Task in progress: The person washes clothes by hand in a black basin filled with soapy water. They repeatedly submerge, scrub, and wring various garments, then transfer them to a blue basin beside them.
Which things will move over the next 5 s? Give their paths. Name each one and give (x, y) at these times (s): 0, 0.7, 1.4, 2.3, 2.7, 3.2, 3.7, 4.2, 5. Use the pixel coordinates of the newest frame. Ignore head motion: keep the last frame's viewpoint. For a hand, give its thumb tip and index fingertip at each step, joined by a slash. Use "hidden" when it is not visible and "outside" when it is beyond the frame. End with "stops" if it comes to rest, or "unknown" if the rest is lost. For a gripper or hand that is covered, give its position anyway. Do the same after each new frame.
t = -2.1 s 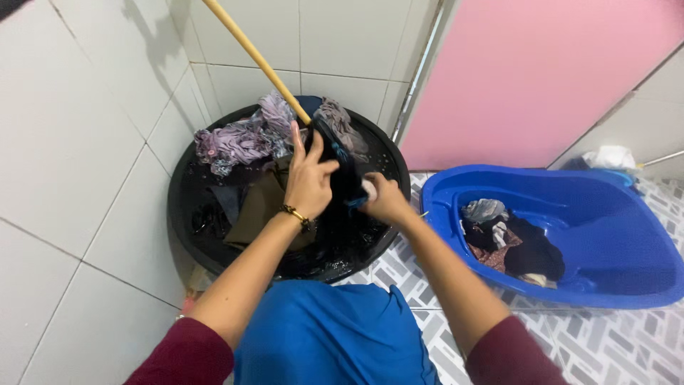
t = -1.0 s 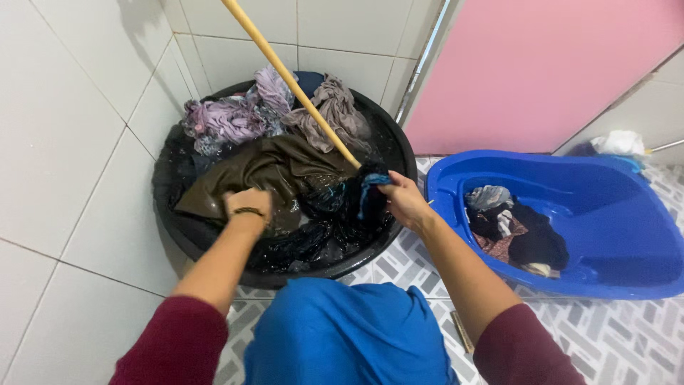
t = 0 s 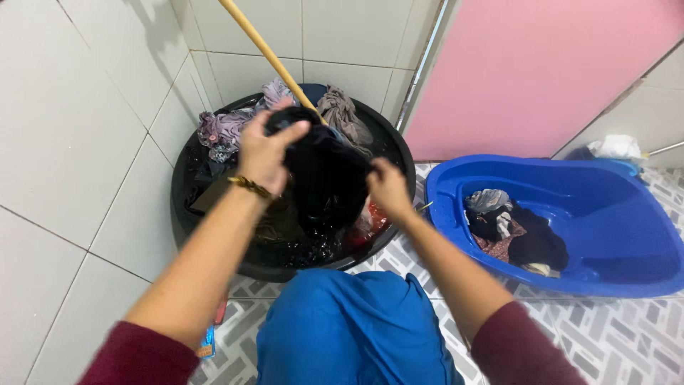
black garment with blue trim: (324, 176) (307, 178) (305, 233) (336, 226) (343, 234) (331, 197) (324, 229) (324, 206) (339, 251)
left hand: (301, 127)/(292, 107) (244, 140)/(239, 146) (275, 224)/(272, 224) (305, 261)/(312, 234) (313, 259)/(308, 245) (269, 176)/(273, 169) (301, 260)/(299, 219) (287, 214)/(275, 184) (311, 269)/(316, 255)
right hand: (370, 175)/(370, 162) (395, 130)/(390, 125) (341, 220)/(340, 217) (364, 209)/(359, 206) (357, 237)/(356, 235) (399, 193)/(389, 158) (354, 250)/(351, 214) (395, 213)/(373, 173) (365, 238)/(358, 225)

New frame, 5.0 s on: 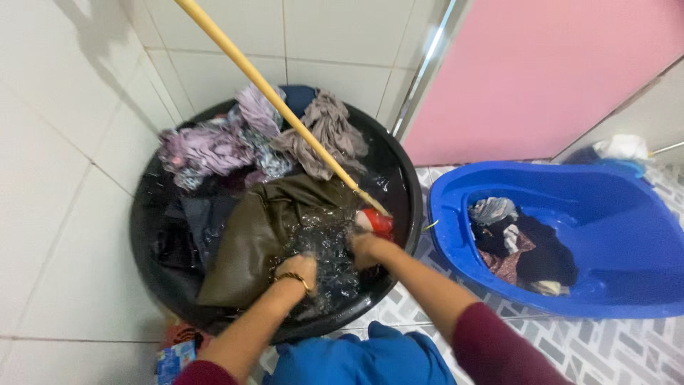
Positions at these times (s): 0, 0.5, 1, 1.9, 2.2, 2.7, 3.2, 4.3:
black garment with blue trim: (333, 262) (321, 156) outside (326, 241) (331, 241) (320, 175) (314, 166) (355, 215)
left hand: (304, 285)/(309, 268) (287, 89)/(279, 83) unknown
right hand: (361, 246)/(353, 231) (390, 55)/(385, 22) unknown

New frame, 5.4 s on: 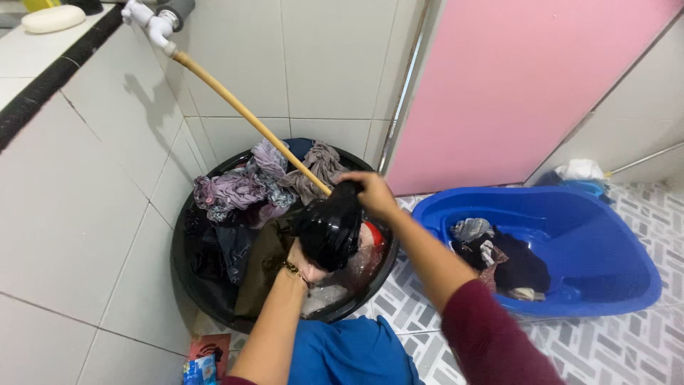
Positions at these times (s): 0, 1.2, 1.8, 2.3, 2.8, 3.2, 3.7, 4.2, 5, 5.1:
black garment with blue trim: (331, 227) (309, 228) (344, 213) (349, 260) (431, 218) (462, 243) stops
red, brown, cream and blue patterned cloth: (370, 237) (370, 237) (370, 237) (370, 237) (370, 237) (362, 238) (336, 250) (313, 230) (302, 176) (302, 178)
left hand: (313, 221)/(332, 214) (304, 228)/(323, 222) (357, 223)/(350, 185) (348, 284)/(365, 248) (321, 280)/(310, 239) (320, 290)/(314, 269) (332, 296)/(303, 249) (301, 175)/(294, 167) (192, 161)/(167, 120) (187, 152)/(154, 112)
right hand: (356, 194)/(336, 176) (307, 211)/(325, 206) (342, 183)/(338, 187) (335, 219)/(344, 220) (427, 191)/(423, 173) (360, 260)/(357, 239) (347, 198)/(340, 201) (339, 206)/(343, 208) (377, 133)/(368, 116) (375, 131)/(368, 113)

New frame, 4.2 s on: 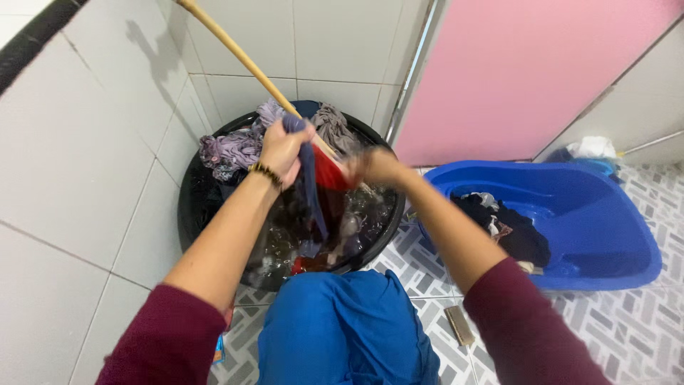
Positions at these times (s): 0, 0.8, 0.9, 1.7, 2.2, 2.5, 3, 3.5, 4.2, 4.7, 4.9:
red, brown, cream and blue patterned cloth: (323, 187) (308, 135) (307, 137) (312, 238) (283, 217) (275, 223) (278, 229) (301, 205) (314, 188) (318, 237) (331, 244)
left hand: (312, 134)/(306, 125) (205, 111)/(180, 66) (200, 101)/(167, 56) (329, 164)/(317, 144) (293, 98)/(287, 110) (287, 93)/(280, 107) (259, 153)/(237, 121) (315, 114)/(311, 107) (262, 69)/(252, 79) (312, 242)/(309, 227) (320, 262)/(317, 251)
right hand: (348, 168)/(352, 171) (391, 90)/(382, 72) (389, 88)/(383, 68) (318, 168)/(306, 146) (343, 199)/(344, 200) (310, 223)/(301, 211) (326, 163)/(330, 162) (323, 248)/(324, 222) (384, 162)/(380, 148) (341, 249)/(349, 240) (338, 250)/(338, 239)

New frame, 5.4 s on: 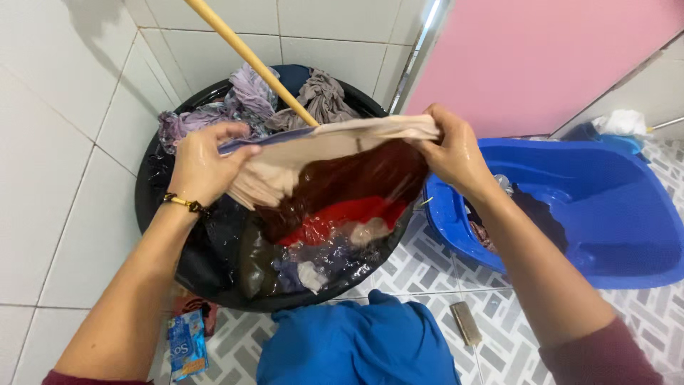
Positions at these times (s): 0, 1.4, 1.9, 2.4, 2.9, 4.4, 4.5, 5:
red, brown, cream and blue patterned cloth: (331, 192) (344, 167) (314, 109) (343, 193) (345, 228) (328, 181) (332, 178) (360, 156)
left hand: (261, 156)/(250, 146) (355, 52)/(341, 61) outside (287, 205)/(278, 211) (292, 211)/(304, 226) (347, 164)/(342, 149) (360, 162)/(356, 143) (359, 140)/(367, 131)
right hand: (410, 144)/(411, 136) (349, 150)/(410, 72) (367, 109)/(362, 78) (364, 169)/(352, 123) (363, 237)/(339, 229) (337, 239)/(323, 176) (329, 226)/(332, 173) (404, 131)/(393, 134)

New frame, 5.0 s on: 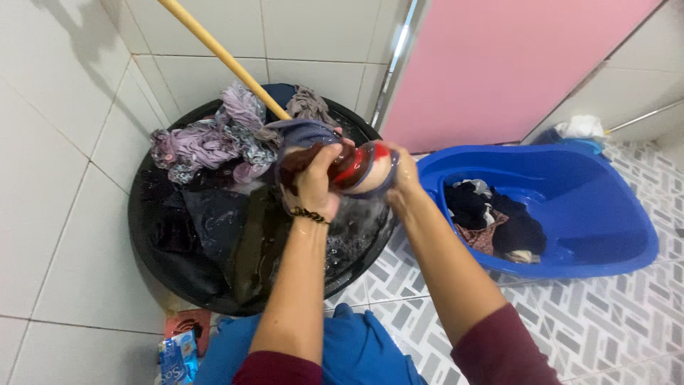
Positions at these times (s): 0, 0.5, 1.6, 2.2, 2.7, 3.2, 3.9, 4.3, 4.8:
red, brown, cream and blue patterned cloth: (340, 164) (340, 179) (359, 196) (372, 234) (392, 221) (520, 198) (530, 240) stops
small white cloth: (310, 271) (310, 271) (310, 271) (310, 271) hidden hidden hidden (336, 213) (351, 201)
left hand: (338, 148)/(345, 140) (331, 141)/(340, 143) (356, 177)/(354, 151) (376, 180)/(377, 192) (381, 164)/(377, 169) (393, 154)/(391, 162) (249, 164)/(271, 169) (269, 185)/(284, 206) (317, 172)/(338, 181)
right hand: (381, 140)/(371, 143) (370, 184)/(333, 186) (397, 110)/(358, 132) (372, 151)/(373, 157) (401, 183)/(394, 173) (542, 211)/(533, 194) (304, 264)/(309, 255) (342, 176)/(332, 168) (337, 184)/(332, 181)

